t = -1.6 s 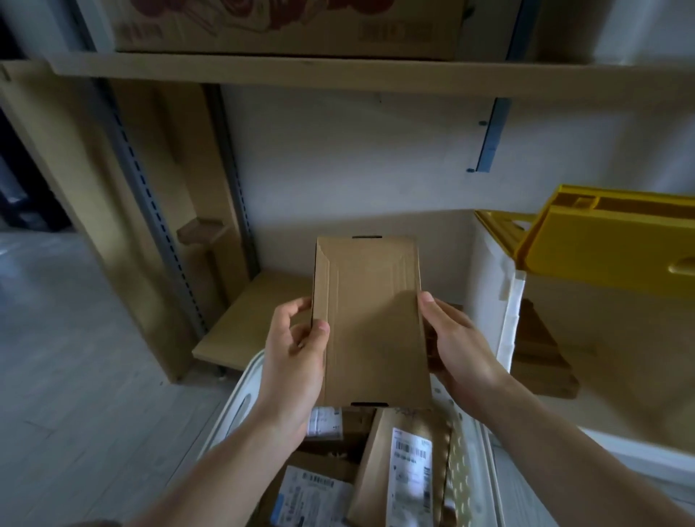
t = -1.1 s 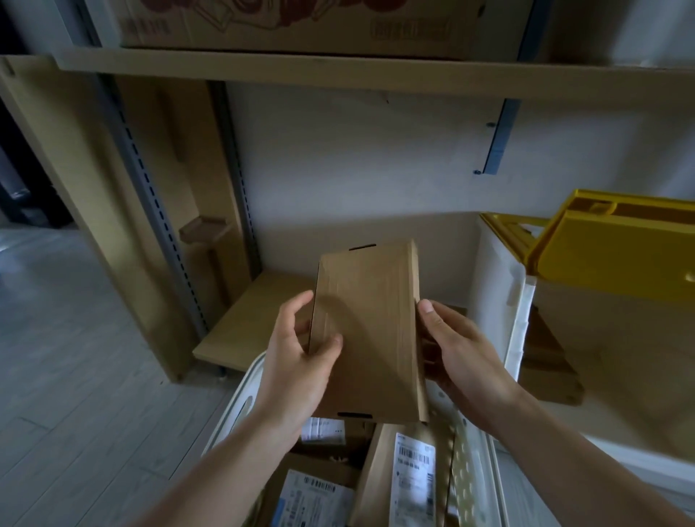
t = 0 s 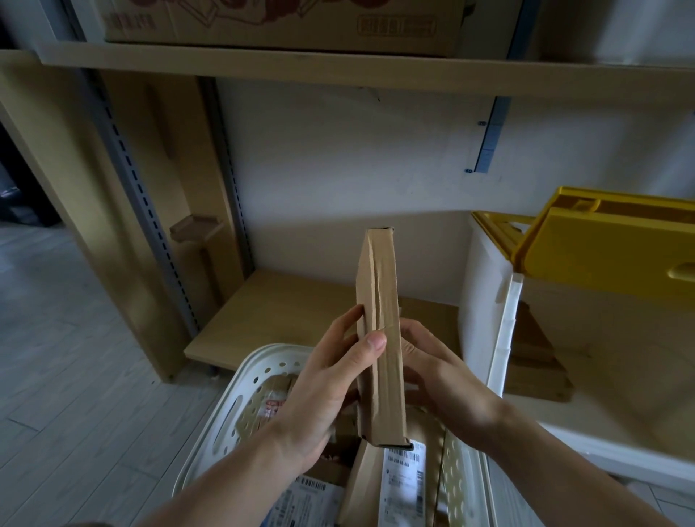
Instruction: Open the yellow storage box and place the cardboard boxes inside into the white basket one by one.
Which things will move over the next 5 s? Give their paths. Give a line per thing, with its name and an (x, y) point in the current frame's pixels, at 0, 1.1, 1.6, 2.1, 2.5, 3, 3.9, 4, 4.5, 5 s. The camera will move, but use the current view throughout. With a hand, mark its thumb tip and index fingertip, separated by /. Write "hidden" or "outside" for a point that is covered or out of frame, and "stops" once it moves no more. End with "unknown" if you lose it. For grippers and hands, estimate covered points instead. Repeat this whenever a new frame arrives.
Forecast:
flat cardboard box with shipping label and creased tape: (381, 335) (371, 334) (375, 340) (364, 346) (357, 346) (304, 404) (424, 474) (433, 474) (446, 476) (452, 474)
flat cardboard box with long shipping label: (393, 478) (393, 478) (393, 478) (393, 478) (393, 478) (389, 469) (454, 475) (460, 477) (476, 479) (475, 475)
left hand: (387, 340)/(387, 309) (321, 307)/(332, 290) (324, 312)/(331, 294) (324, 326)/(314, 309) (312, 326)/(308, 310) (305, 361)/(300, 351) (435, 449)/(428, 431) (442, 447)/(436, 435) (453, 452)/(439, 431) (453, 417)/(449, 391)
right hand: (384, 328)/(373, 320) (412, 312)/(428, 324) (428, 307)/(437, 326) (424, 307)/(421, 327) (437, 305)/(411, 323) (381, 479)/(339, 451) (462, 474)/(423, 431) (467, 474)/(432, 430) (452, 463)/(436, 429) (445, 463)/(437, 429)

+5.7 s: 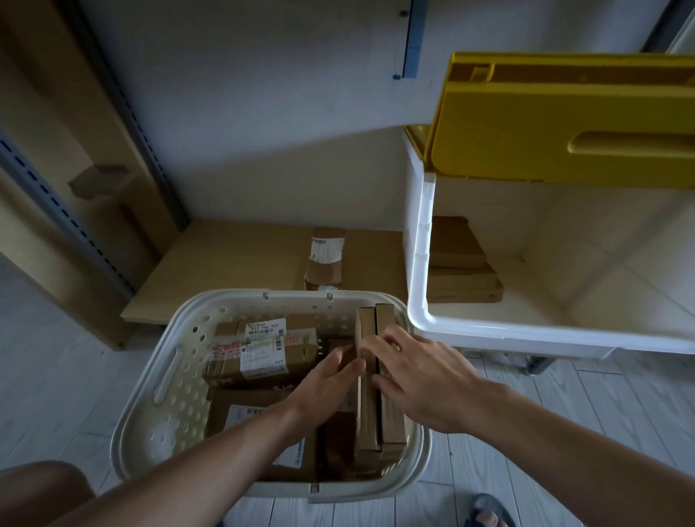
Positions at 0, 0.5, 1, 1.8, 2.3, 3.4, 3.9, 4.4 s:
flat cardboard box with shipping label and creased tape: (367, 382) (374, 404) stops
flat cardboard box with long shipping label: (390, 378) (398, 400) stops
flat cardboard box with label and handwriting: (455, 241) (455, 241) (455, 241) (461, 242) (464, 235) (546, 289) (411, 319) (287, 211)
left hand: (364, 353)/(366, 342) (379, 323)/(378, 290) (457, 294)/(471, 257) (475, 251)/(444, 239) (482, 247)/(443, 240) (530, 298)/(531, 266) (343, 286)/(353, 257) (193, 216)/(170, 197)
right hand: (364, 371)/(356, 341) (387, 338)/(379, 308) (505, 284)/(499, 249) (485, 259)/(484, 237) (496, 244)/(492, 239) (583, 269)/(594, 258) (520, 273)/(539, 284) (371, 226)/(388, 242)

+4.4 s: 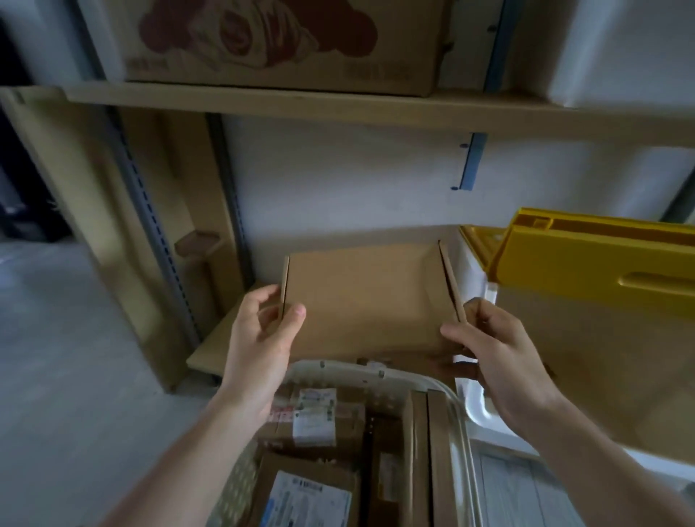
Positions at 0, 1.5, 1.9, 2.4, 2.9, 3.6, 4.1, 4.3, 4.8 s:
flat cardboard box with label and handwriting: (370, 301) (333, 283) (349, 289) (359, 298) (361, 303) (330, 295) (343, 306) (346, 303) (357, 314)
left hand: (306, 300)/(287, 282) (289, 271)/(333, 260) (283, 286)/(302, 272) (287, 309)/(298, 290) (299, 311)/(282, 294) (305, 307)/(287, 292) (314, 314)/(294, 285) (312, 309)/(297, 284) (312, 311)/(308, 297)
right hand: (441, 323)/(454, 339) (365, 293)/(376, 281) (393, 288)/(409, 274) (404, 290)/(424, 265) (396, 301)/(417, 263) (377, 297)/(395, 320) (372, 308)/(388, 307) (376, 306)/(393, 304) (390, 306)/(404, 301)

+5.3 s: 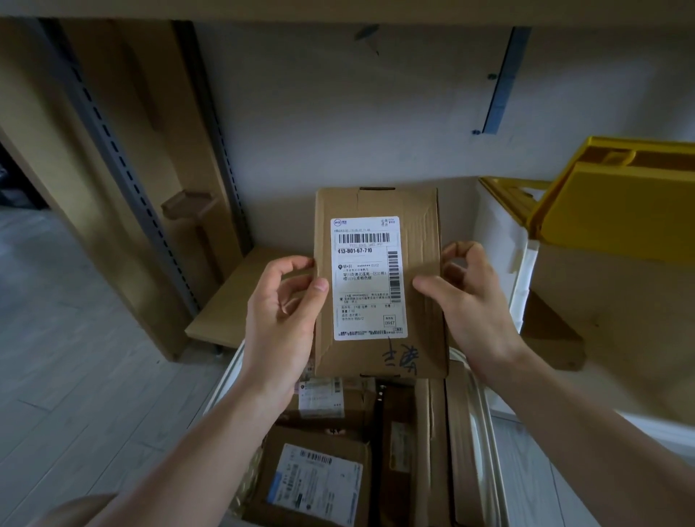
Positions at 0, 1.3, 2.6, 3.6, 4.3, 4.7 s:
flat cardboard box with label and handwriting: (380, 283) (413, 428) stops
flat cardboard box with label and blue handwriting: (548, 324) (548, 324) (548, 324) (548, 324) (545, 317) (586, 328)
left hand: (323, 281)/(318, 266) (429, 410)/(416, 382) (450, 359)/(455, 348) (617, 338)/(624, 326) (543, 320)/(522, 315) (563, 309)/(570, 309)
right hand: (419, 273)/(437, 262) (426, 398)/(414, 403) (475, 374)/(446, 343) (642, 353)/(624, 321) (572, 329)/(568, 330) (628, 321)/(619, 328)

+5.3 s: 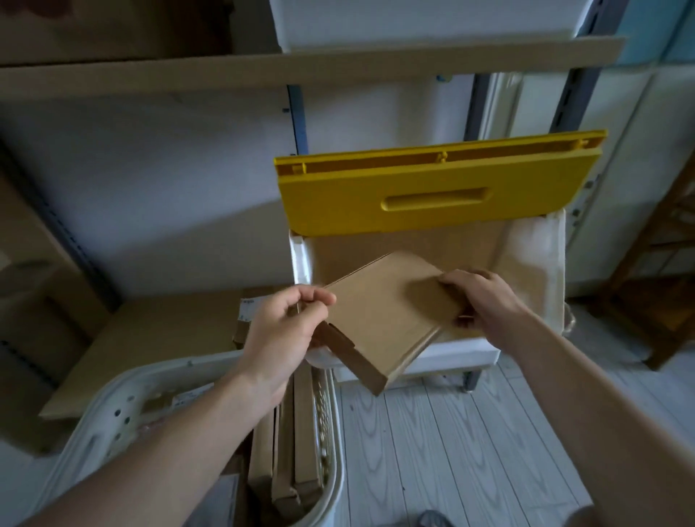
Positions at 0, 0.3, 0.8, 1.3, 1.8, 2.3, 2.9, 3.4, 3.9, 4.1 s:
flat cardboard box with label and blue handwriting: (382, 315) (298, 310) (174, 297) (136, 286) (131, 281) (140, 278) (133, 290) (138, 279) (146, 287) (136, 271)
left hand: (323, 312)/(336, 303) (214, 282)/(203, 258) (71, 295)/(71, 277) (30, 304)/(17, 285) (102, 308)/(65, 277) (90, 290)/(129, 269) (77, 322)/(122, 274) (41, 289)/(45, 272) (57, 298)/(44, 285) (75, 302)/(57, 285)
right hand: (435, 275)/(438, 277) (371, 307)/(378, 303) (242, 280)/(258, 281) (204, 247)/(207, 259) (179, 237)/(150, 261) (140, 285)/(137, 272) (157, 302)/(186, 262) (174, 269)/(210, 225) (197, 254)/(214, 237) (183, 264)/(214, 258)

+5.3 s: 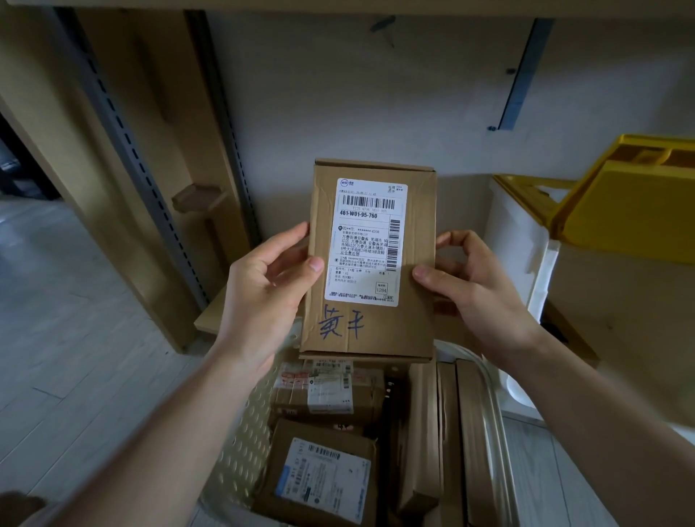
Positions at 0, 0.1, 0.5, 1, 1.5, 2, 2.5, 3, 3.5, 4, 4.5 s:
flat cardboard box with label and blue handwriting: (370, 262) (373, 261) (373, 278) (383, 369) (405, 415) (407, 414) (408, 418) (414, 422) stops
left hand: (318, 266)/(309, 223) (319, 267)/(308, 222) (330, 272)/(318, 226) (405, 357)/(393, 340) (424, 405)/(420, 387) (428, 409)/(417, 385) (408, 377)/(410, 365) (406, 332)/(403, 277) (510, 347)/(511, 297) (644, 384)/(641, 324) (581, 341)/(583, 346)
right hand: (415, 266)/(431, 248) (416, 266)/(432, 247) (409, 281)/(426, 263) (388, 371)/(391, 359) (405, 368)/(413, 387) (400, 372)/(407, 377) (397, 359)/(394, 346) (466, 324)/(453, 290) (550, 333)/(540, 310) (686, 371)/(686, 348) (627, 348)/(628, 329)

